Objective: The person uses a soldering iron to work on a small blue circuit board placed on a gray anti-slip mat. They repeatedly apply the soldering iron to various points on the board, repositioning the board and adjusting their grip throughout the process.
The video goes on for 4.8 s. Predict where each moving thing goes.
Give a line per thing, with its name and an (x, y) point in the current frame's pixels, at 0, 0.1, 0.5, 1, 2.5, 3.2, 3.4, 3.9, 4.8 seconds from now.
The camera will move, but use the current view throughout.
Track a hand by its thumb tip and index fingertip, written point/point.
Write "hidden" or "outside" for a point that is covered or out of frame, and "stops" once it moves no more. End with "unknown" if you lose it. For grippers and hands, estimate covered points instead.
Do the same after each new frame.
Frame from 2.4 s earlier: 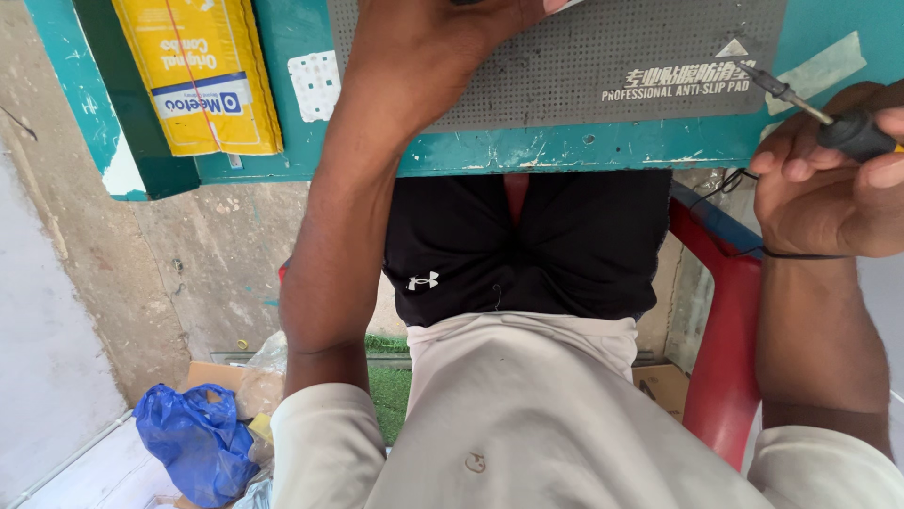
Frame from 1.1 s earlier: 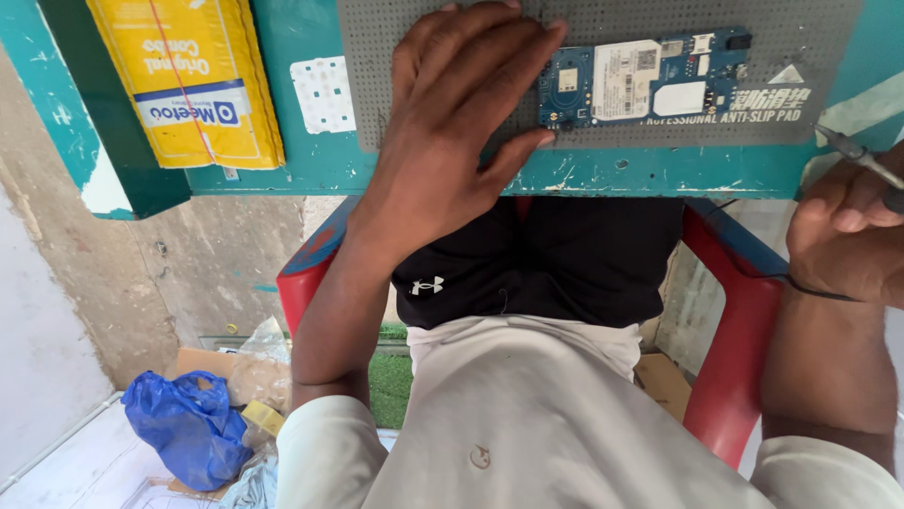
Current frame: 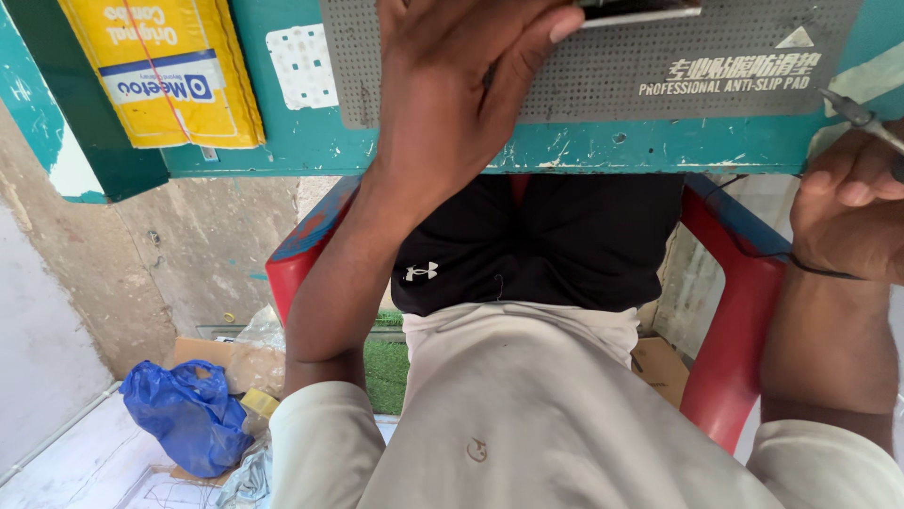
yellow-handled soldering iron: (894, 146) (893, 143) (890, 139) (898, 158) (877, 148) (804, 148) stops
blue circuit board: (614, 11) (606, 6) (601, 10) (615, 16) outside outside stops
left hand: (569, 26)/outside (558, 13)/outside outside (570, 67)/(561, 7) (617, 67)/outside stops
right hand: outside/(883, 183) outside/(877, 187) outside/(870, 197) outside/(882, 183) (858, 164)/outside (785, 152)/(832, 145) (787, 149)/(832, 141) (785, 148)/(835, 142) (786, 135)/(831, 135)

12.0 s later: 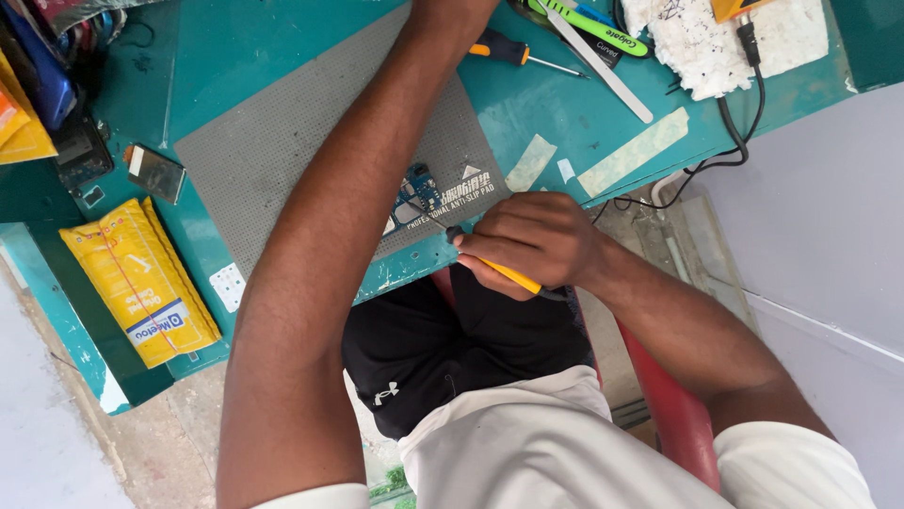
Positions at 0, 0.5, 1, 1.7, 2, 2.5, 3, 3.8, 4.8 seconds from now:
yellow-handled soldering iron: (473, 252) (476, 252) (481, 247) (516, 210) (512, 226) (499, 225) stops
right hand: (464, 245)/(466, 242) (464, 246)/(464, 242) (475, 240)/(477, 234) (506, 215)/(525, 200) (507, 230)/(521, 214) (495, 230)/(502, 215) (491, 231)/(496, 215) (492, 227)/(493, 214) (498, 226)/(502, 212)

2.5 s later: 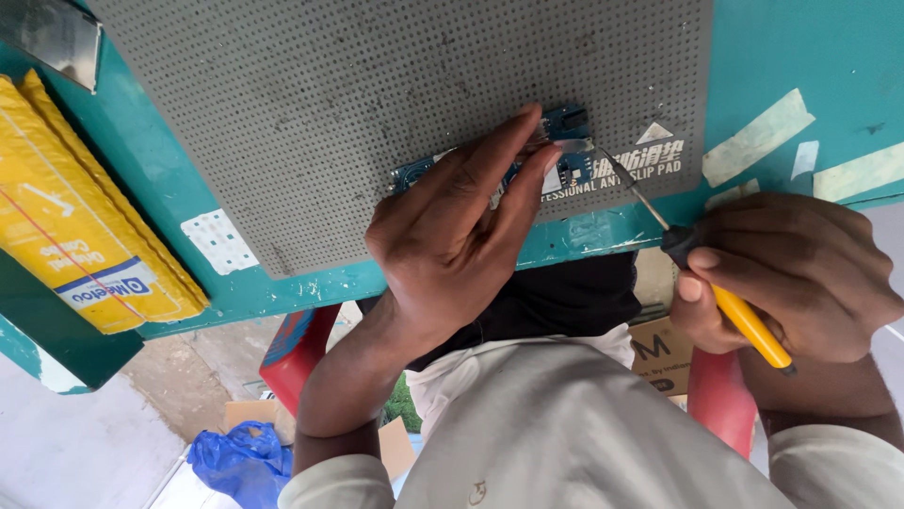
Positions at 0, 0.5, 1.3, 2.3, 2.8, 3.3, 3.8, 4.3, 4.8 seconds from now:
blue circuit board: (494, 167) (500, 167) (499, 167) (503, 161) (500, 158) (503, 156) (507, 156) stops
right hand: (682, 263)/(707, 249) (673, 262)/(700, 249) (675, 255)/(699, 247) (680, 251)/(707, 242) (667, 250)/(698, 238) (673, 242)/(708, 233) (680, 251)/(719, 240) (682, 258)/(728, 244) (681, 258)/(724, 246)

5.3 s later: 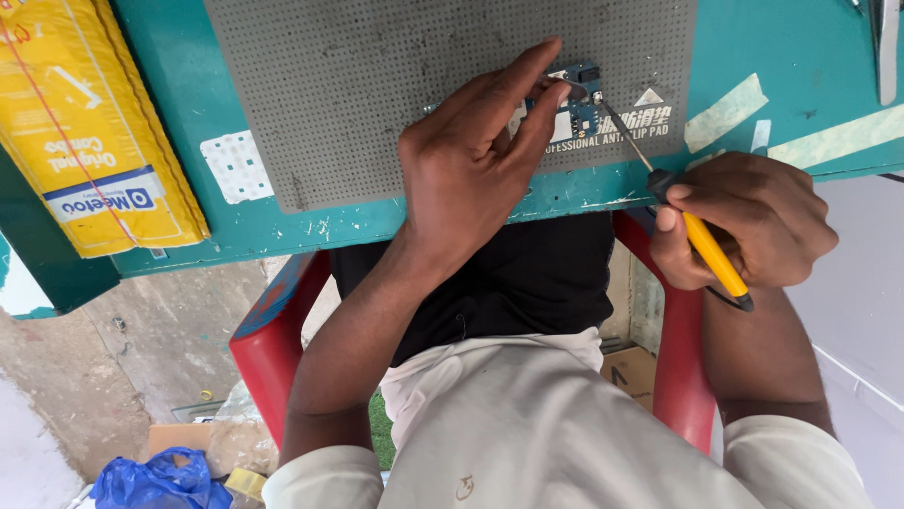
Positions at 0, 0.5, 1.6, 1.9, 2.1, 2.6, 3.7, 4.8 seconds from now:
right hand: (659, 199)/(691, 193) (655, 199)/(686, 193) (656, 198)/(687, 193) (656, 192)/(690, 187) (659, 196)/(690, 192) (658, 192)/(689, 190) (660, 192)/(692, 187) (670, 185)/(700, 176)

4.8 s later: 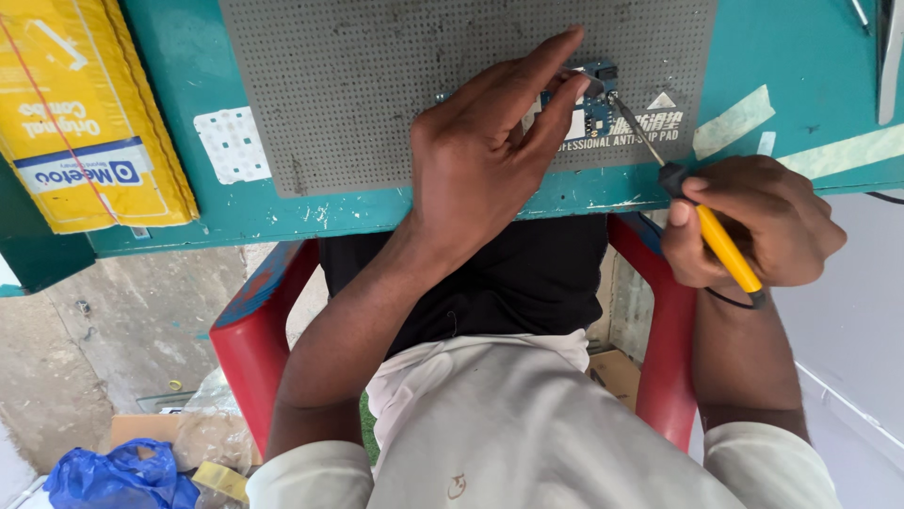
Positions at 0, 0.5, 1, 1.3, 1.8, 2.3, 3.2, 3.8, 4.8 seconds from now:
yellow-handled soldering iron: (688, 197) (734, 188) (684, 193) (681, 191) (683, 213) (685, 216) (692, 198) (697, 205) (694, 205)
blue circuit board: (533, 109) (521, 108) (525, 98) (526, 102) (528, 128) (533, 126) (544, 111) (541, 107) (538, 103)
small thin metal blade: (592, 81) (582, 81) (585, 63) (588, 66) (589, 94) (588, 92) (599, 82) (597, 75) (599, 73)
right hand: (677, 189)/(706, 182) (709, 207)/(746, 178) (662, 181)/(699, 176) (663, 180)/(696, 175) (663, 199)/(694, 193) (660, 198)/(696, 198) (677, 183)/(706, 179) stops

